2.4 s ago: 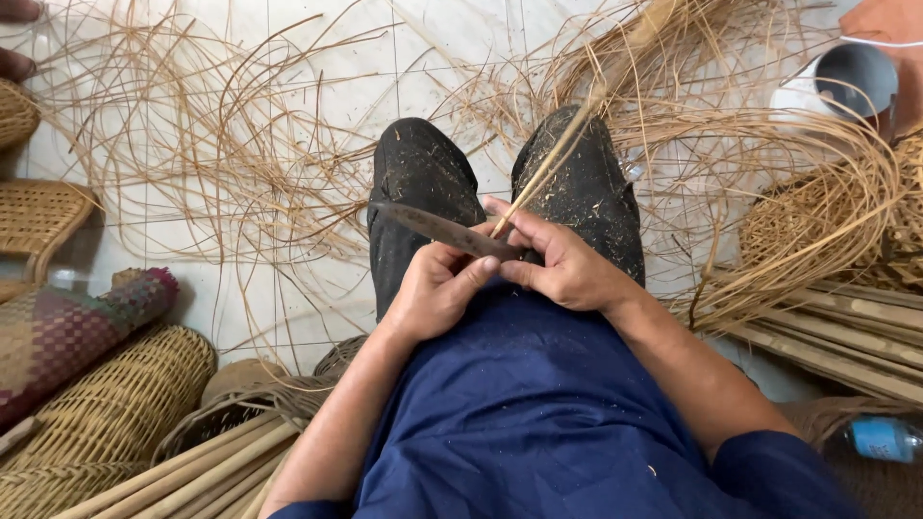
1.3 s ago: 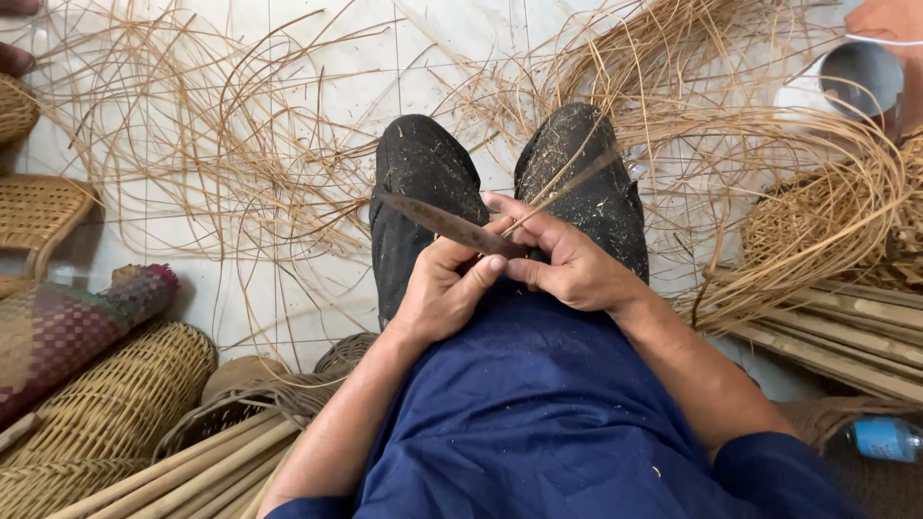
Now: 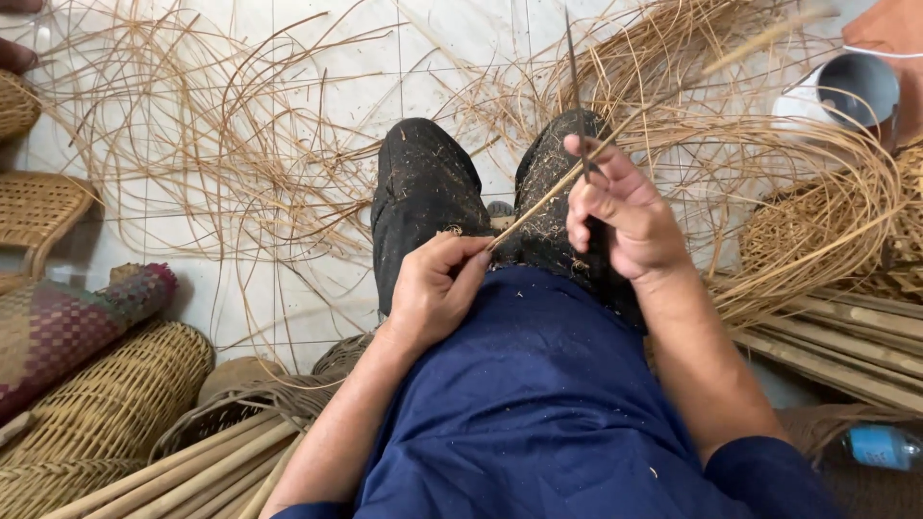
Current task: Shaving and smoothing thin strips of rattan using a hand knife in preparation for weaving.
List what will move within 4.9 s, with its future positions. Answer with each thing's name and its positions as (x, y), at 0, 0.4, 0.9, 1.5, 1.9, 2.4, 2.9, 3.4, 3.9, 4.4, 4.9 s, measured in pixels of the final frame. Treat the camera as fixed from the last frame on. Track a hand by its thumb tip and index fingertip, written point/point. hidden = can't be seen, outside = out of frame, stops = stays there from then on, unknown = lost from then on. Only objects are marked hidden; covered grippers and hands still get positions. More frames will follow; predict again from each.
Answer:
hand knife with dark handle: (586, 151) (614, 169) (486, 226) (617, 168) (626, 165) (682, 101) (618, 168) (535, 220) (520, 224) (575, 147) (502, 233)
long thin rattan strip: (545, 202) (544, 204) (563, 202) (554, 191) (553, 204) (552, 208) (552, 208) (562, 202) (555, 200) (542, 208) (549, 184)
left hand: (485, 255)/(495, 245) (487, 256)/(495, 246) (502, 253)/(510, 251) (490, 260)/(496, 263) (497, 263)/(505, 249) (485, 266)/(494, 256) (486, 265)/(490, 275) (497, 262)/(498, 272) (494, 259)/(492, 262) (480, 268)/(480, 259) (485, 244)/(491, 251)
right hand: (581, 196)/(570, 144) (598, 195)/(577, 137) (528, 271)/(500, 223) (598, 195)/(582, 143) (609, 191)/(588, 132) (673, 136)/(657, 87) (604, 193)/(579, 140) (544, 252)/(518, 200) (541, 255)/(516, 209) (585, 201)/(566, 146) (519, 260)/(511, 237)

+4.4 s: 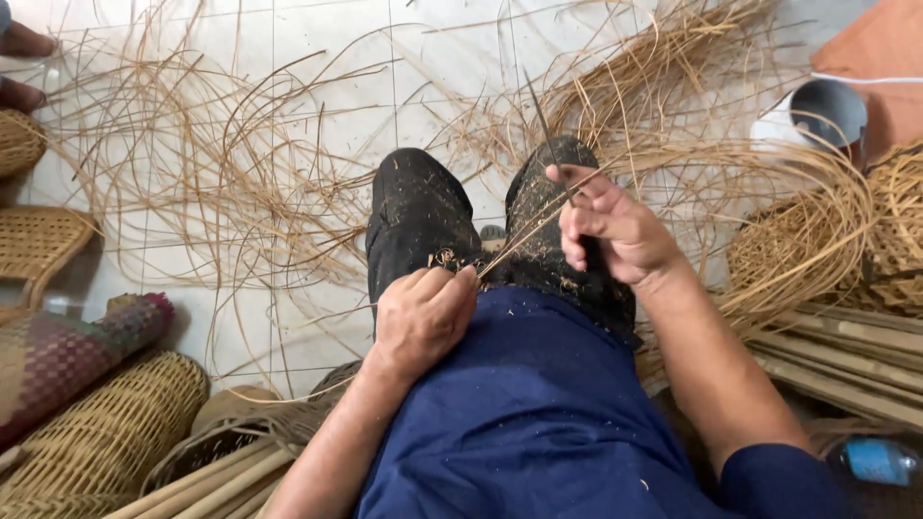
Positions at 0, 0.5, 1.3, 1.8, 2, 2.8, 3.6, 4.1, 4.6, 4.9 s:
hand knife with dark handle: (560, 173) (494, 255) (557, 180) (487, 240) (570, 196) (476, 253) (509, 226) (474, 257) (505, 261) (570, 208)
long thin rattan strip: (531, 231) (537, 208) (534, 226) (555, 218) (537, 219) (548, 230) (548, 216) (550, 231) (545, 216) (543, 219)
left hand: (473, 289)/(473, 280) (478, 266)/(484, 273) (465, 303)/(471, 306) (504, 258)/(515, 261) (482, 277)/(494, 271) (503, 276)/(503, 269) (498, 273)/(495, 256) (485, 283)/(491, 282) (487, 274)/(495, 278) (482, 283)/(490, 288)
right hand: (571, 224)/(552, 173) (510, 281)/(503, 259) (568, 228)/(545, 184) (516, 276)/(495, 227) (568, 220)/(553, 182) (508, 286)/(489, 240) (526, 263)/(514, 223) (513, 293)/(488, 255) (522, 286)/(500, 243) (561, 234)/(537, 195)

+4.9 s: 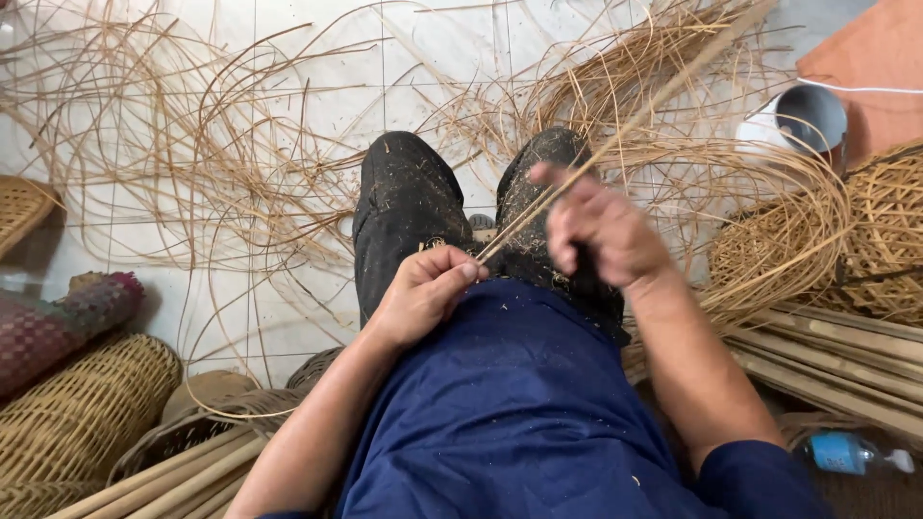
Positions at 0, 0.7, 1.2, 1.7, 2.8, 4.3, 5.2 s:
hand knife with dark handle: (565, 199) (467, 235) (465, 231) (453, 244) (444, 234) (462, 244) (463, 248)
left hand: (472, 273)/(481, 278) (488, 261)/(484, 263) (477, 258)/(477, 260) (492, 265)/(502, 262) (467, 258)/(463, 256) (470, 260)/(474, 258) (475, 262)/(481, 262)
right hand: (556, 225)/(532, 184) (511, 273)/(487, 229) (497, 266)/(473, 221) (487, 277)/(462, 233) (470, 267)/(459, 242) (491, 278)/(462, 238) (501, 287)/(464, 237)

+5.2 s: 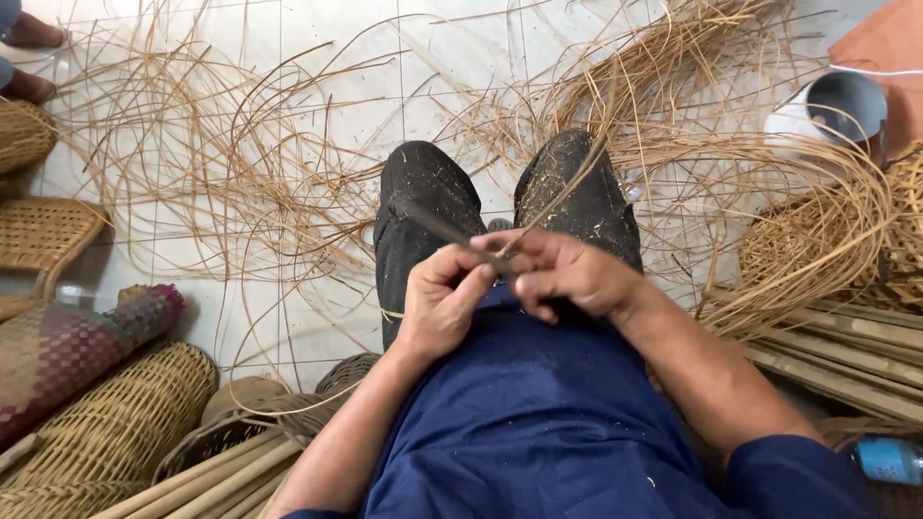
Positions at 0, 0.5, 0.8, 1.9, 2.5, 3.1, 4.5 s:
hand knife with dark handle: (479, 251) (504, 248) (472, 253) (539, 219) (530, 218) (506, 239) (520, 195)
long thin rattan strip: (542, 215) (537, 212) (541, 218) (527, 224) (522, 218) (540, 212) (551, 201)
right hand: (517, 289)/(479, 240) (520, 272)/(490, 226) (524, 276)/(494, 236) (527, 238)/(527, 252) (527, 245)/(500, 204) (523, 264)/(496, 218) (534, 241)/(527, 220)

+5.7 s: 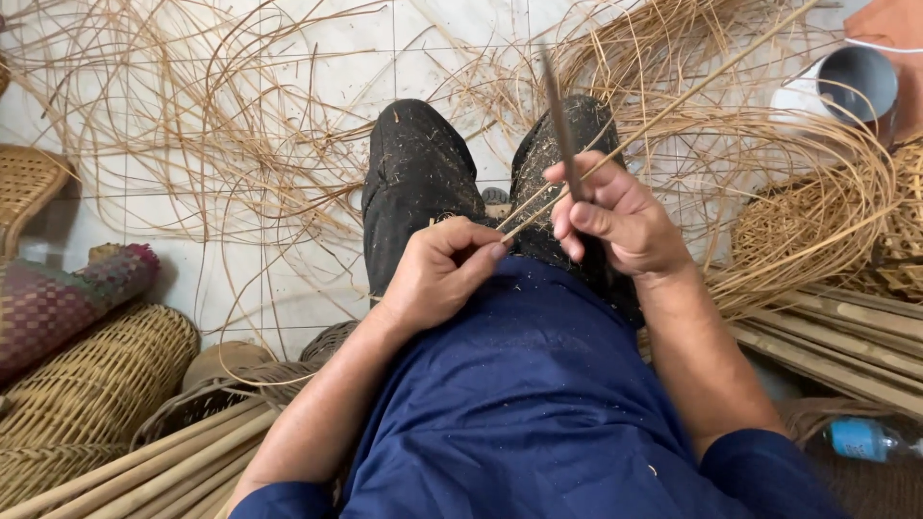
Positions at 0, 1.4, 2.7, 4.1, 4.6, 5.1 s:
hand knife with dark handle: (568, 161) (492, 217) (604, 154) (476, 227) (521, 211) (573, 150)
left hand: (502, 248)/(507, 241) (496, 250)/(497, 253) (481, 250)/(484, 250) (491, 245)/(493, 248) (487, 241)/(491, 233) (483, 244)/(491, 243)
right hand: (571, 214)/(550, 174) (534, 256)/(509, 213) (593, 167)/(578, 120) (512, 264)/(480, 221) (526, 240)/(500, 212) (569, 174)/(553, 123)

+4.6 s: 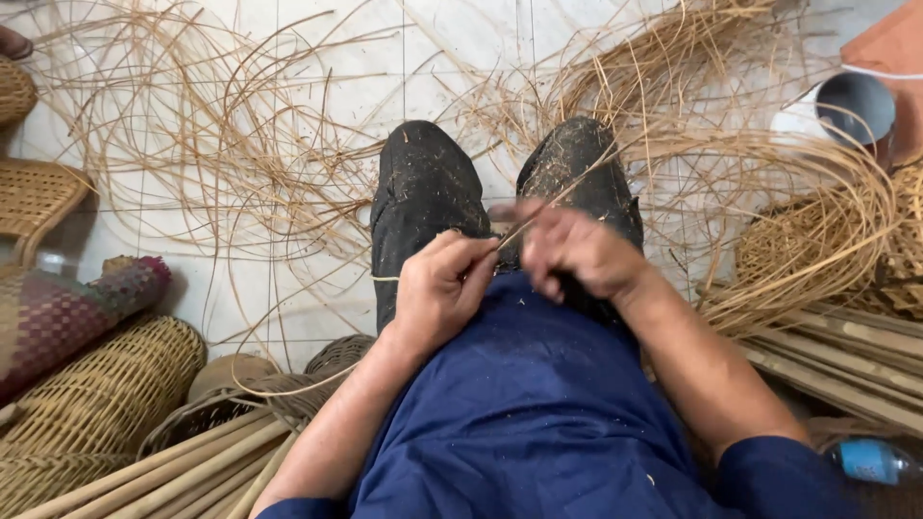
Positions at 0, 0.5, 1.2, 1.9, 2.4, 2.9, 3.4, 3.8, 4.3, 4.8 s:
hand knife with dark handle: (526, 226) (576, 169) (586, 179) (531, 224) (508, 242) (538, 178) (541, 209) (575, 139) (549, 178) (473, 251)
long thin rattan strip: (537, 215) (532, 227) (529, 219) (538, 217) (536, 209) (524, 223) (518, 217) (530, 204) (523, 216) (529, 220)
left hand: (493, 255)/(497, 247) (490, 258)/(497, 257) (469, 270)/(475, 264) (488, 261)/(489, 258) (485, 256)/(494, 261) (485, 255)/(492, 260) (486, 260)/(488, 256) (473, 261)/(477, 257) (479, 261)/(485, 255) (483, 261)/(485, 257)
right hand: (531, 254)/(506, 227) (572, 192)/(556, 143) (583, 205)/(555, 160) (536, 244)/(509, 204) (521, 273)/(493, 221) (552, 223)/(530, 184) (539, 231)/(515, 189) (582, 185)/(566, 140) (560, 223)/(532, 182) (506, 283)/(476, 238)

